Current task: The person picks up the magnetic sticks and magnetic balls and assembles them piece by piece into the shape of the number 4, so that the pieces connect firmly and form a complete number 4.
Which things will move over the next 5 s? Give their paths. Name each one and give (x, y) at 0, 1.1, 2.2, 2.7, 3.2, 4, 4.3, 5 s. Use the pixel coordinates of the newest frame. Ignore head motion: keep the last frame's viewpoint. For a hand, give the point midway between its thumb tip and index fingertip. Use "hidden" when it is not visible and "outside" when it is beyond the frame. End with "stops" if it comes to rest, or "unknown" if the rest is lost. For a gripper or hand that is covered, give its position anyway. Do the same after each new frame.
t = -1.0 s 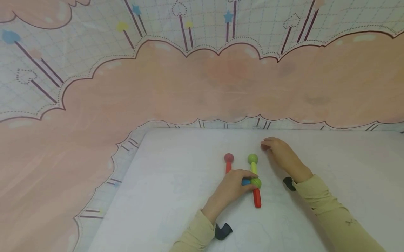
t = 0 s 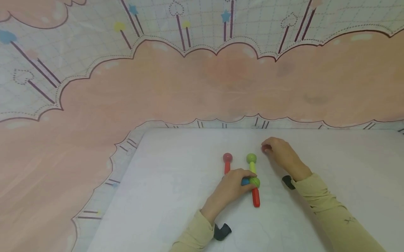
red magnetic ball: (266, 148) (267, 151) (268, 153) (268, 157) (268, 163) (268, 173) (268, 177) (266, 191)
left hand: (252, 182) (252, 189) (253, 192) (253, 193) (253, 191) stops
right hand: (260, 149) (262, 151) (262, 153) (264, 158) (263, 164) (264, 176) (263, 180) (260, 195)

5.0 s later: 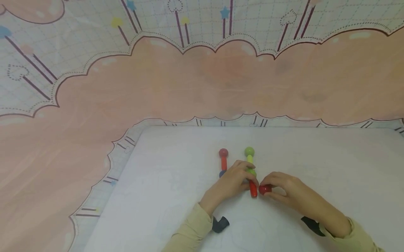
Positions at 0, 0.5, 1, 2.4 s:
red magnetic ball: (264, 189) (260, 199) (258, 201) (255, 203)
right hand: (258, 193) (254, 201) (251, 204) (250, 205)

